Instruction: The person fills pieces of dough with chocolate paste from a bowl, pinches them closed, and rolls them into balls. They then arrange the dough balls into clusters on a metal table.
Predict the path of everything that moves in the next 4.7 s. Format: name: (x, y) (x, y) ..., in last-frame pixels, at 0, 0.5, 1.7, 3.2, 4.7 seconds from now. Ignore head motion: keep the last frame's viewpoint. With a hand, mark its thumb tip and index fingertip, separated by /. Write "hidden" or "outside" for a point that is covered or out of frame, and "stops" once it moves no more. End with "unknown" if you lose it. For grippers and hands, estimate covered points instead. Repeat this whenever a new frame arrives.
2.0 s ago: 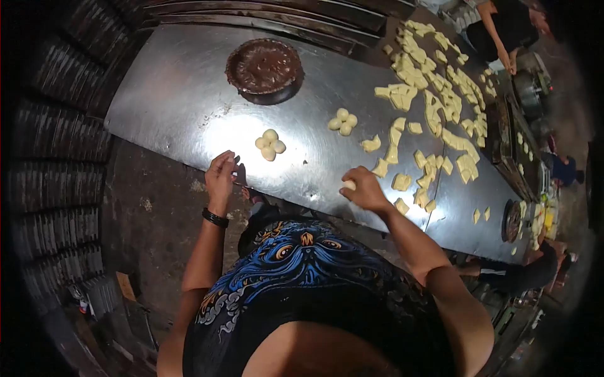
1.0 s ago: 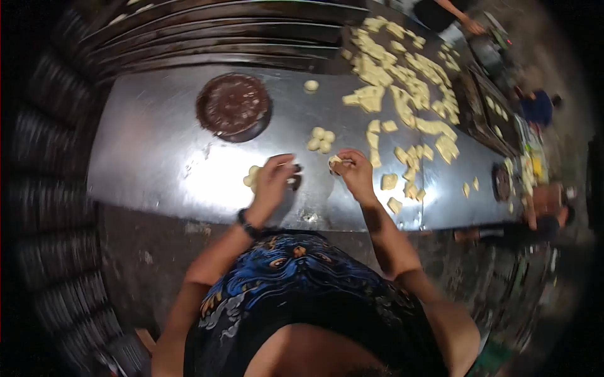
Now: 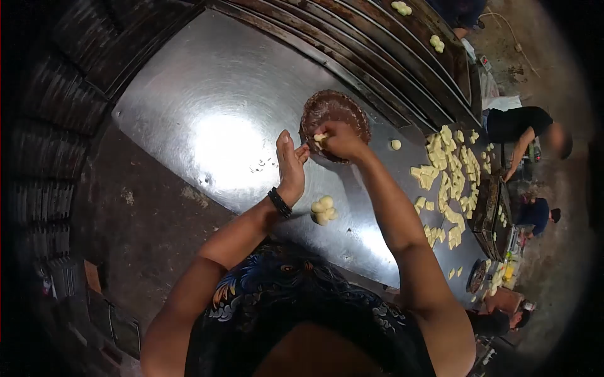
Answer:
pale dough piece: (320, 139) (357, 184) hidden (396, 143) (396, 143)
pale dough piece: (404, 239) (404, 239) (404, 239) (404, 239) (330, 143)
left hand: (283, 138)/(288, 131) (354, 182)/(361, 182) (345, 216)/(347, 212) (331, 214)/(333, 210) (284, 137)/(289, 129)
right hand: (325, 138)/(321, 133) (374, 196)/(365, 173) (364, 238)/(366, 233) (410, 250)/(412, 248) (331, 148)/(325, 139)

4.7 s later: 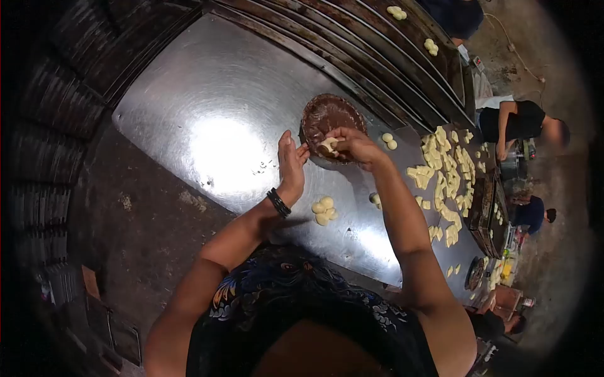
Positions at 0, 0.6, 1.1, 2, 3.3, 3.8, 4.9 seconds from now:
pale dough piece: (329, 145) (353, 210) (350, 223) hidden (383, 148) stops
pale dough piece: (409, 227) (409, 227) (409, 227) (409, 227) (409, 227) (399, 244) (335, 150)
left hand: (286, 139)/(289, 132) (353, 214)/(355, 209) (357, 239)/(360, 225) (319, 229)/(324, 225) (329, 209)/(330, 211) (389, 243)/(388, 240) (291, 144)/(293, 138)
right hand: (331, 149)/(325, 141) (371, 217)/(363, 205) (361, 228)/(360, 219) (371, 253)/(370, 250) (412, 239)/(416, 238) (403, 245)/(406, 235) (337, 150)/(330, 145)

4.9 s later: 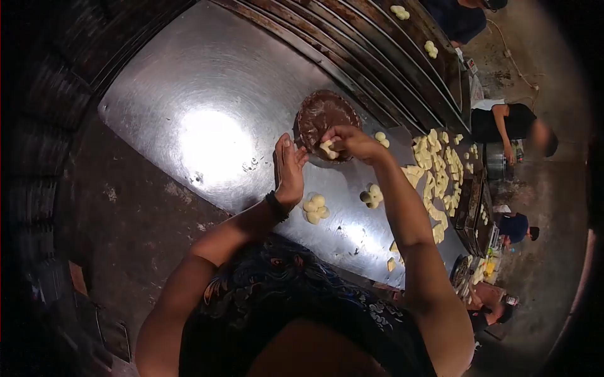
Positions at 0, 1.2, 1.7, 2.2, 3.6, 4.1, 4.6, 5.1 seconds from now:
pale dough piece: (329, 148) (343, 232) (370, 247) hidden (383, 153) stops
pale dough piece: (402, 211) (402, 211) (402, 211) (402, 211) (402, 207) (377, 248) (325, 144) (350, 169)
left hand: (286, 142)/(287, 134) (355, 240)/(356, 234) (337, 231)/(339, 230) (301, 229)/(300, 219) (333, 213)/(334, 205) (380, 228)/(375, 213) (288, 153)/(287, 142) (320, 151)/(331, 148)
right hand: (331, 149)/(324, 143) (354, 233)/(352, 225) (368, 264)/(369, 259) (374, 252)/(375, 248) (400, 211)/(402, 212) (385, 252)/(380, 228) (329, 150)/(324, 141) (361, 171)/(351, 154)

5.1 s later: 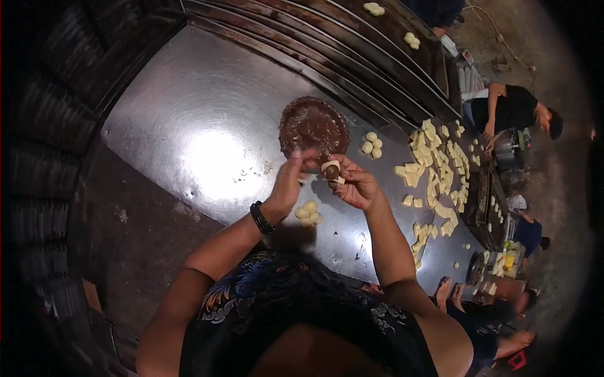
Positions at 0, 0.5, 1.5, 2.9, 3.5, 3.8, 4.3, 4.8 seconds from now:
pale dough piece: (331, 171) (360, 239) (347, 245) (370, 251) (374, 248) (376, 246) (379, 244) (368, 169)
left hand: (296, 155)/(311, 152) (352, 240)/(356, 235) (340, 229)/(346, 236) (327, 227)/(334, 222) (275, 204)/(264, 192) (278, 204)/(266, 192) (285, 213)/(282, 196) (288, 213)/(286, 198)
right hand: (343, 171)/(332, 155) (373, 241)/(367, 231) (354, 250)/(355, 242) (367, 268)/(367, 264) (376, 243)/(377, 237) (376, 253)/(377, 249) (381, 236)/(380, 233) (387, 167)/(387, 163)

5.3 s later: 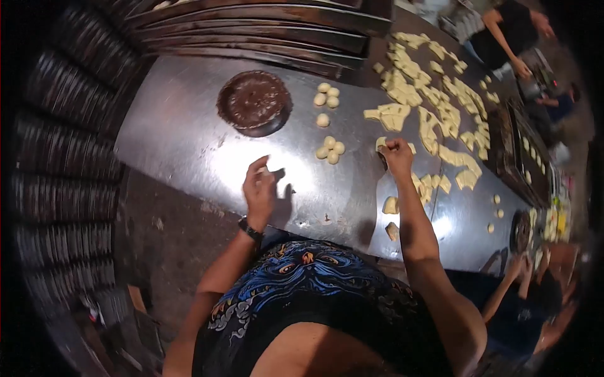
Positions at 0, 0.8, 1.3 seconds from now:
pale dough piece: (381, 144) (237, 132) (238, 116)
left hand: (270, 171)/(268, 158) (210, 136)/(222, 130) (197, 120)/(211, 112)
right hand: (380, 148)/(385, 144) (237, 135)/(232, 129) (241, 111)/(237, 106)

